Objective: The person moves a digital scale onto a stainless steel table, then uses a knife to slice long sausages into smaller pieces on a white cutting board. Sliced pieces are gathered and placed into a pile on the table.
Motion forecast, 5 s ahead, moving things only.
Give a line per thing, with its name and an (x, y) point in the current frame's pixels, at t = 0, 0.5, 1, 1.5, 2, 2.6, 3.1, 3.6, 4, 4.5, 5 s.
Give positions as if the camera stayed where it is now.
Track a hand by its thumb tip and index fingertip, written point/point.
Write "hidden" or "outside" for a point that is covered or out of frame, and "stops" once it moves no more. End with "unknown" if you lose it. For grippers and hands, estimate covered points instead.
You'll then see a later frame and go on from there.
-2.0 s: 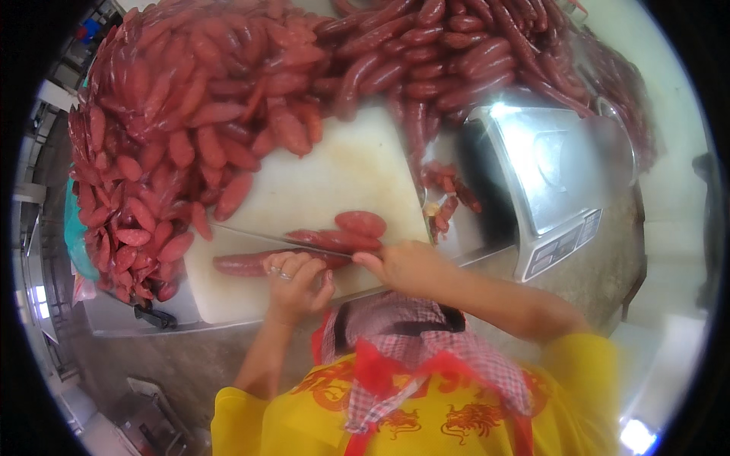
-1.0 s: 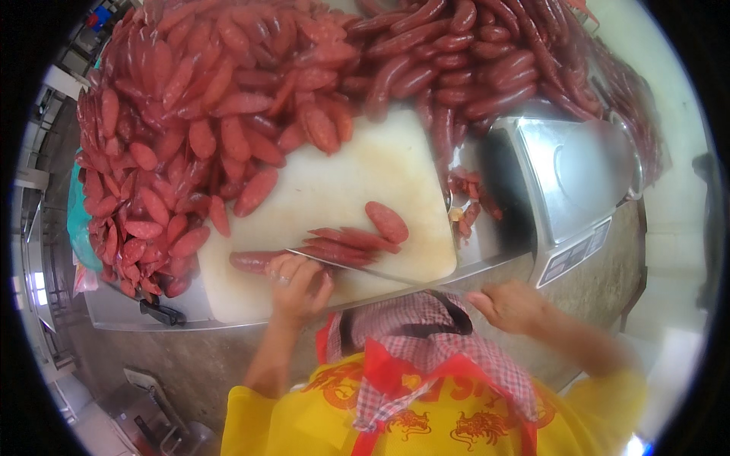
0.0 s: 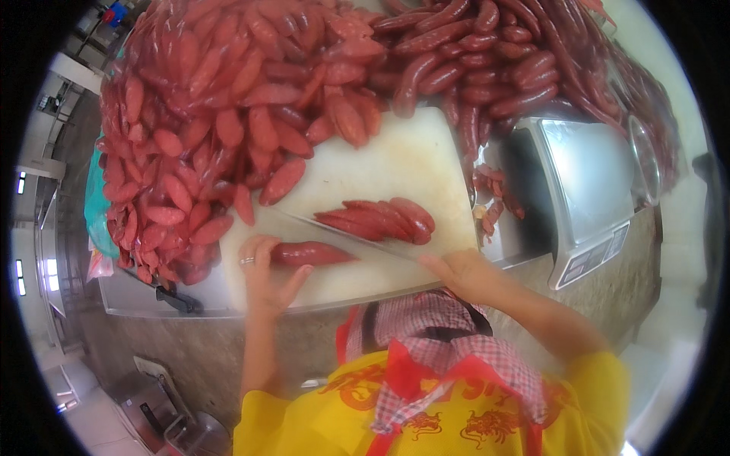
large kitchen knife: (365, 242) (434, 285) (381, 266) (337, 251) (344, 262) (444, 226) (377, 169) (421, 102) (469, 131) (522, 173) (564, 160)
red sausage: (302, 253) (338, 254) (333, 255) (332, 255) (328, 252) (362, 208) (285, 125) hidden hidden hidden hidden
red sausage: hidden hidden hidden hidden hidden outside outside outside outside (385, 3) outside
left hand: (310, 267)/(283, 239) (356, 272)/(352, 260) (343, 272)/(338, 262) (338, 272)/(331, 263) (337, 271)/(331, 262) (356, 215)/(314, 200) (322, 124)/(245, 117) (237, 2)/outside outside (392, 16)/(398, 13) outside
right hand: (423, 255)/(445, 281) (510, 316)/(531, 322) (456, 290)/(472, 295) (410, 279)/(436, 283) (399, 290)/(428, 298) (485, 256)/(486, 301) (415, 172)/(445, 235) (464, 146)/(453, 209) (500, 195)/(469, 243) (530, 245)/(498, 266) (565, 246)/(517, 276)

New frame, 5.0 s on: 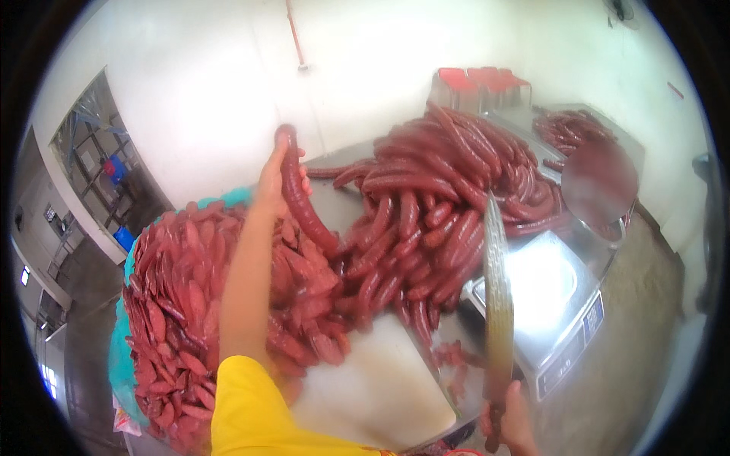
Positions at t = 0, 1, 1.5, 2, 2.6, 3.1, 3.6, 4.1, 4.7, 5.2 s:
large kitchen knife: (498, 313) (409, 420) (364, 416) (441, 417) (445, 426) (394, 418) (350, 420) (373, 430) (374, 435) (393, 444)
red sausage: (297, 199) (367, 427) (356, 427) (352, 424) (351, 426) (350, 427) (343, 429) (333, 430) (326, 431) (320, 432)
left hand: (292, 143)/(303, 155) (397, 431)/(394, 429) (403, 427)/(400, 425) (398, 425)/(390, 422) (394, 431)/(390, 426) (379, 432)/(372, 429) (377, 436)/(371, 432) (364, 440)/(356, 435) (348, 442)/(340, 436) (333, 444)/(323, 436)
right hand: (519, 378)/(485, 416) (473, 414)/(496, 409) (411, 413)/(436, 412) (508, 415)/(531, 418) (510, 428)/(536, 427) (443, 424)/(465, 424) (409, 424)/(435, 428) (424, 434)/(455, 437) (423, 442)/(453, 441) (449, 450)/(478, 446)

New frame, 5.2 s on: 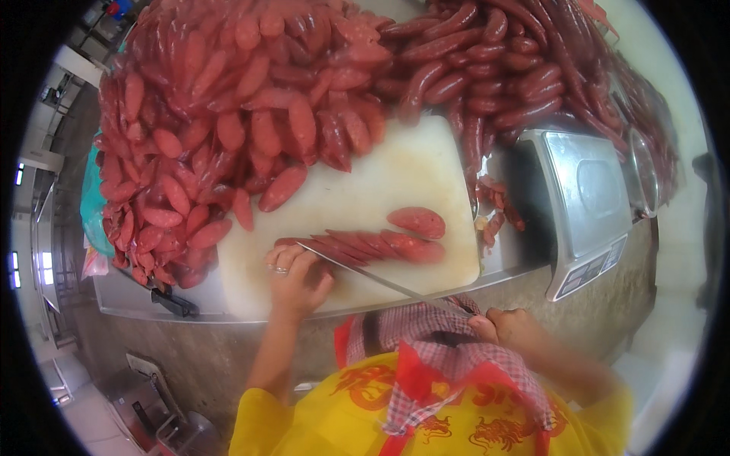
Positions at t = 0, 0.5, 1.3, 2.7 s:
large kitchen knife: (397, 287) (370, 276) (471, 231) (502, 163)
red sausage: (310, 251) (306, 251) (379, 235) hidden
left hand: (322, 271)/(314, 257) (308, 265)/(300, 255) (343, 218)/(327, 203) (369, 194)/(370, 172)
right hand: (465, 317)/(486, 325) (442, 311)/(463, 314) (511, 278)/(505, 319) (530, 231)/(498, 270)

